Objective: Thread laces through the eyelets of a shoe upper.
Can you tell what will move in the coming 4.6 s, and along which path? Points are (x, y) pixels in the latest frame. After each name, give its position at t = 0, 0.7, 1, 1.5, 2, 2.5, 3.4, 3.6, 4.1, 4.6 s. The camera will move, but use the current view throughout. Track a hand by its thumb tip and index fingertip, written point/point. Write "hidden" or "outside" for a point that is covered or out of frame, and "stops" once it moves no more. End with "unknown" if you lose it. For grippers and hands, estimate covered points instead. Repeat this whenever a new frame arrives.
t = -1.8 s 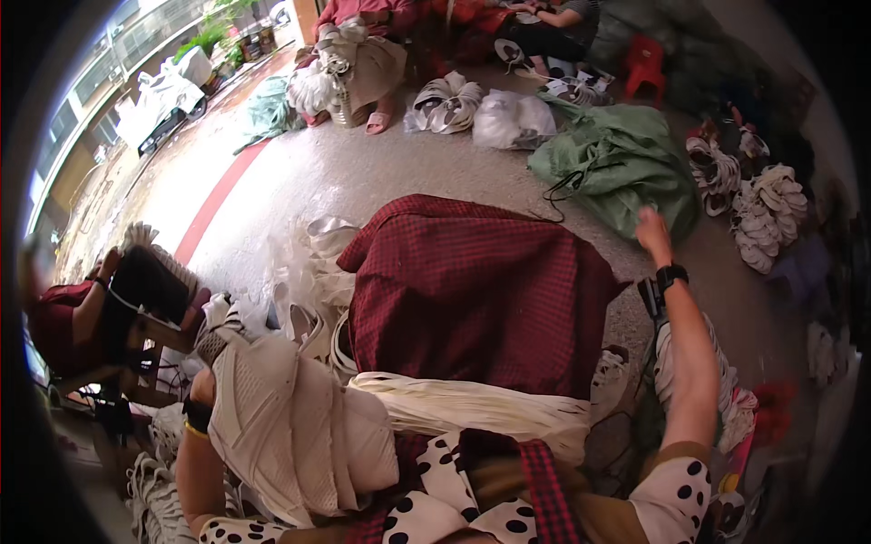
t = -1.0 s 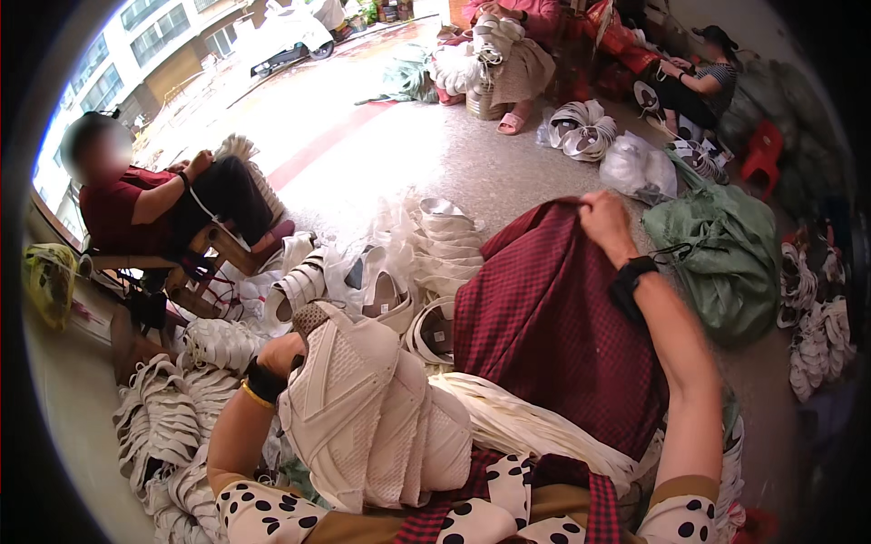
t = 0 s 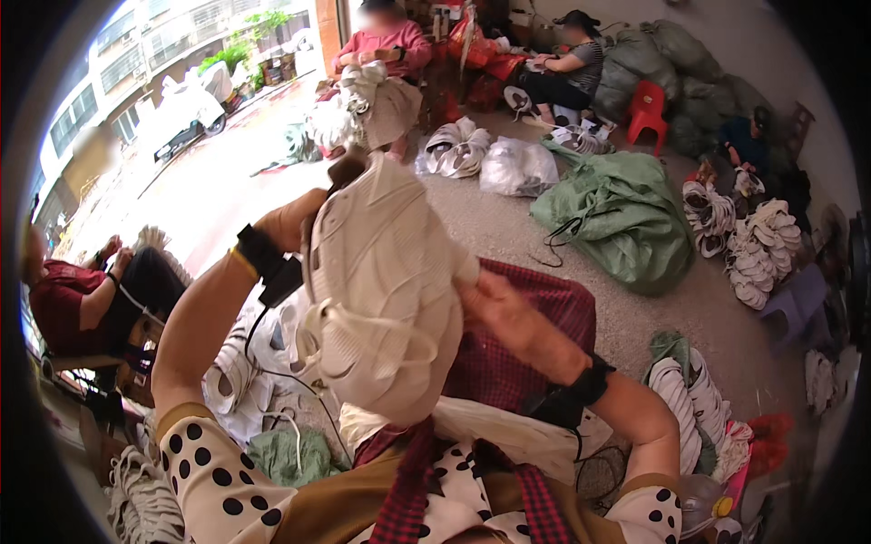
stack of white shoe uppers: (384, 286) (487, 301) (486, 309) (487, 307) (490, 306) (483, 306) (490, 310) (486, 306) stops
flat white shoelace: (370, 340) (447, 335) (447, 333) (466, 322) (448, 331) (454, 309) (512, 321) (511, 316) (485, 325) (479, 320)
left hand: (337, 244)/(350, 219) (481, 250)/(475, 264) (484, 258)/(491, 247) (458, 317)/(438, 278) (389, 340)/(384, 358) (425, 311)/(422, 298) (491, 219)/(504, 230) (469, 286)/(478, 268) (452, 310)/(447, 285) (424, 310)/(411, 333)
right hand: (455, 278)/(430, 276) (532, 255)/(535, 226) (506, 265)/(512, 231) (491, 251)/(485, 240) (514, 263)/(515, 248) (495, 317)/(494, 304) (573, 253)/(556, 266) (555, 247)/(539, 272) (504, 327)/(513, 305) (507, 325)/(515, 306)

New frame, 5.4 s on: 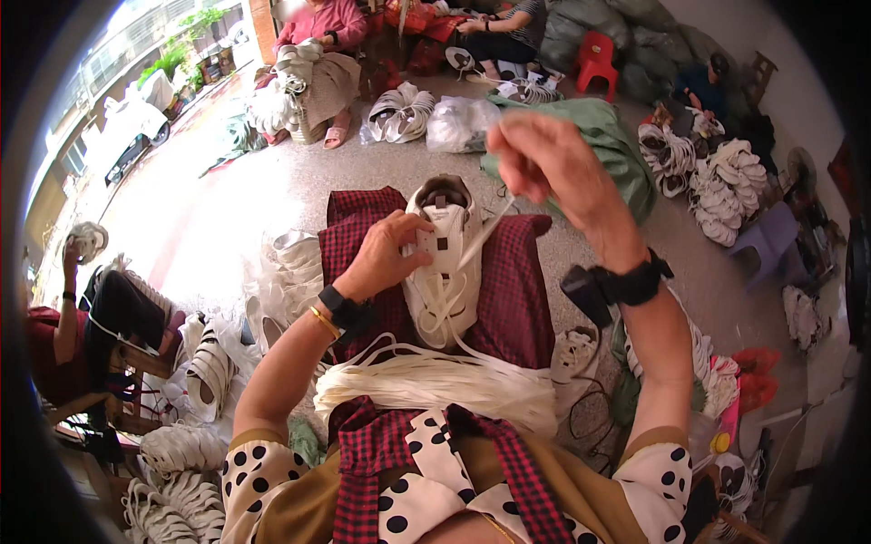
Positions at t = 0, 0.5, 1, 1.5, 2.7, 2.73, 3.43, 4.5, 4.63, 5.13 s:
flat white shoelace: (456, 279) (435, 284) (460, 266) (453, 270) (433, 254) (431, 256) (425, 259) (437, 228) (428, 228) (431, 266)
left hand: (431, 260)/(432, 232) (397, 208)/(423, 227) (433, 288)/(443, 279) (383, 98)/(400, 133) (417, 87)/(440, 130) (417, 87)/(439, 127) (411, 103)/(425, 115) (456, 111)/(461, 125) (423, 114)/(441, 128) (384, 127)/(404, 145)
right hand: (501, 133)/(488, 164) (427, 128)/(402, 166) (599, 131)/(582, 145) (559, 113)/(533, 148) (469, 105)/(452, 122) (467, 116)/(448, 129) (424, 205)/(424, 185) (353, 265)/(351, 265) (363, 287)/(364, 285) (470, 208)/(464, 212)

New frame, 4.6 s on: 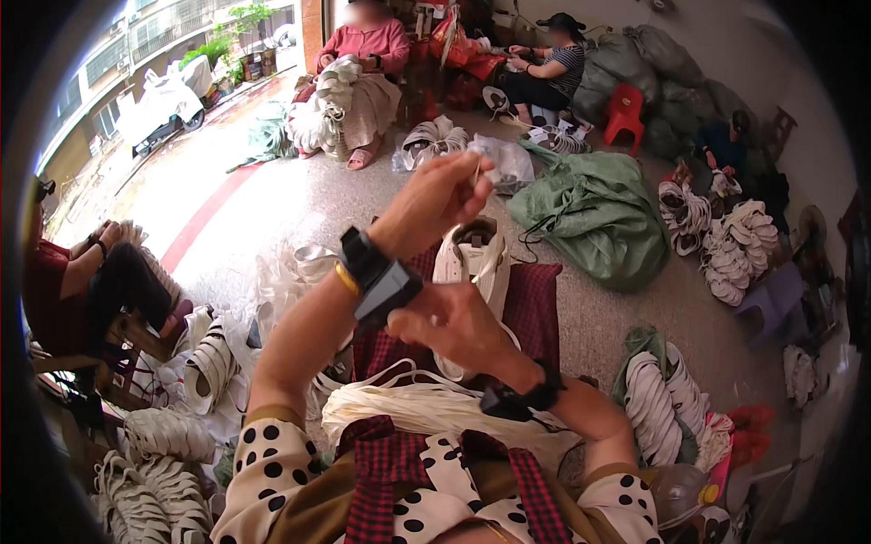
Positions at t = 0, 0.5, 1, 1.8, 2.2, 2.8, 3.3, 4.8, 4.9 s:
flat white shoelace: (465, 265) (467, 301) (481, 296) (499, 306) (470, 304) (468, 310) (473, 310) (461, 299) (454, 300)
left hand: (477, 157)/(491, 173) (443, 164)/(458, 184) (497, 120)/(510, 152) (521, 125)/(530, 151) (239, 201)/(241, 207) (423, 317)/(427, 305) (447, 332)/(448, 324) (413, 284)/(411, 286) (382, 272)/(381, 273)
right hand: (400, 311)/(399, 309) (503, 251)/(496, 254) (496, 266)/(488, 262) (493, 254)/(481, 272) (619, 271)/(621, 291) (524, 315)/(524, 309) (499, 301)/(506, 294) (501, 297)/(488, 286) (499, 297)/(485, 285)

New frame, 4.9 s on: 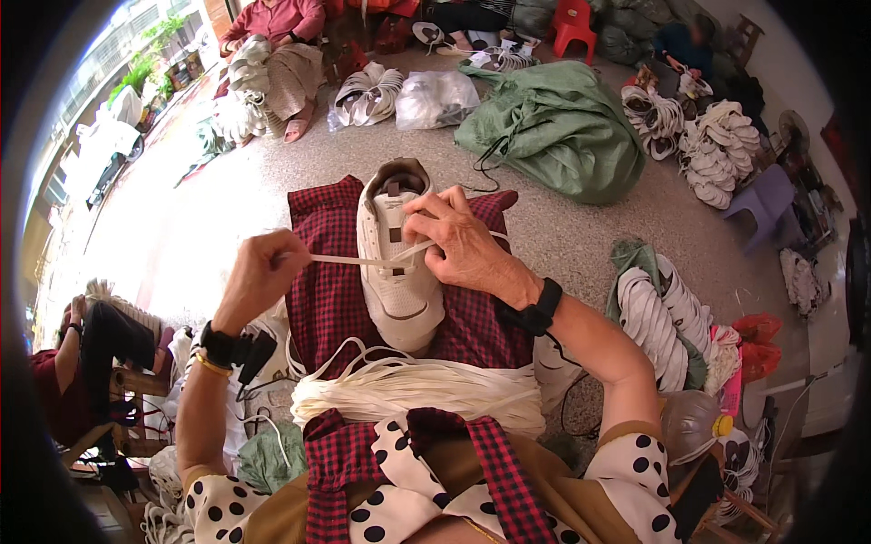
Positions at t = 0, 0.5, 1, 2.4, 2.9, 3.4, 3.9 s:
stack of white shoe uppers: (399, 254) (404, 255) (404, 255) (404, 255) (405, 257) (400, 254) (413, 264)
flat white shoelace: (388, 262) (402, 259) (406, 263) (408, 266) (406, 268) (422, 271) (389, 273)
left hand: (302, 254)/(303, 255) (343, 263)/(344, 242) (288, 271)/(300, 260) (371, 256)/(379, 247) (371, 261)/(373, 252) (380, 256)/(388, 239) (393, 242)/(409, 230)
right hand: (441, 246)/(419, 237) (443, 255)/(448, 244) (541, 233)/(536, 228) (441, 253)/(444, 249) (432, 252)/(434, 243) (439, 246)/(434, 228) (451, 242)/(429, 232)

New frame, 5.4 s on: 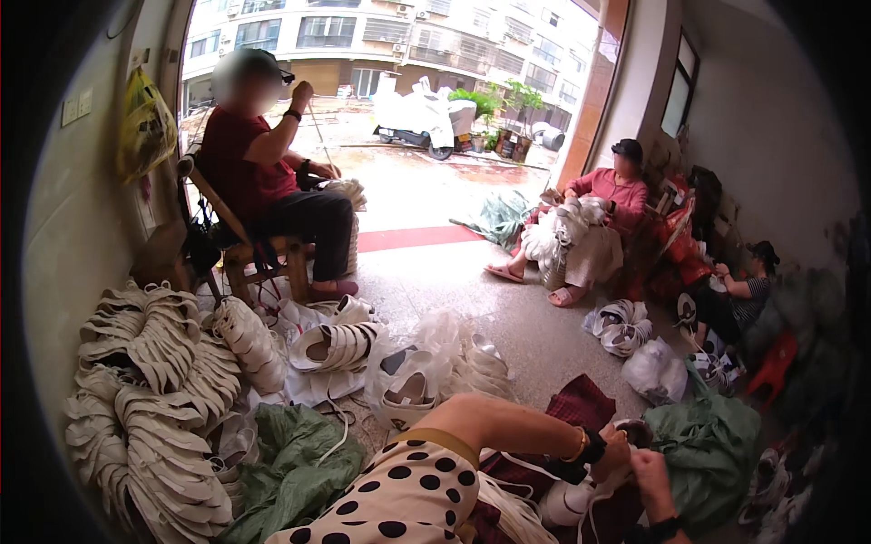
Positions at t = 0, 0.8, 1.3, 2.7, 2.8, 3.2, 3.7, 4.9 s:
flat white shoelace: (578, 492) (566, 502) (566, 486) (569, 487) (570, 486) (577, 486) (578, 494) (577, 469)
left hand: (594, 472)/(600, 465) (599, 462)/(604, 463) (568, 508)/(576, 514) (636, 449)/(647, 441) (642, 454)/(653, 446) (652, 446)/(659, 442) (663, 461)/(656, 473) (508, 351)/(510, 339)
right hand: (629, 463)/(628, 464) (668, 432)/(659, 430) (638, 467)/(633, 463) (663, 455)/(660, 450) (664, 454)/(661, 449) (671, 460)/(668, 456) (680, 450)/(677, 444) (668, 519)/(664, 519)

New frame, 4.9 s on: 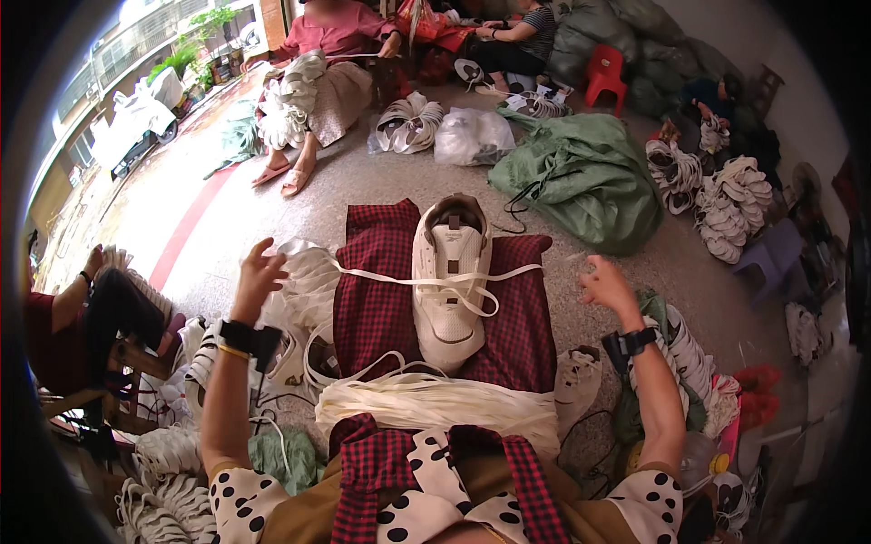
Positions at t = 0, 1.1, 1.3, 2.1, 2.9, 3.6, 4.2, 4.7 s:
flat white shoelace: (449, 282) (440, 277) (431, 275) (452, 282) stops
left hand: (277, 251)/(275, 238) (371, 264)/(371, 267) (323, 256)/(321, 257) (441, 311)/(426, 292) (417, 268)/(405, 283) (418, 282)/(427, 273) (268, 244)/(282, 232) (121, 239)/(122, 226)
right hand: (587, 262)/(583, 263) (502, 279)/(482, 251) (500, 279)/(481, 254) (491, 256)/(498, 270) (488, 281)/(496, 271) (484, 278)/(493, 274) (623, 260)/(627, 263) (719, 272)/(717, 267)

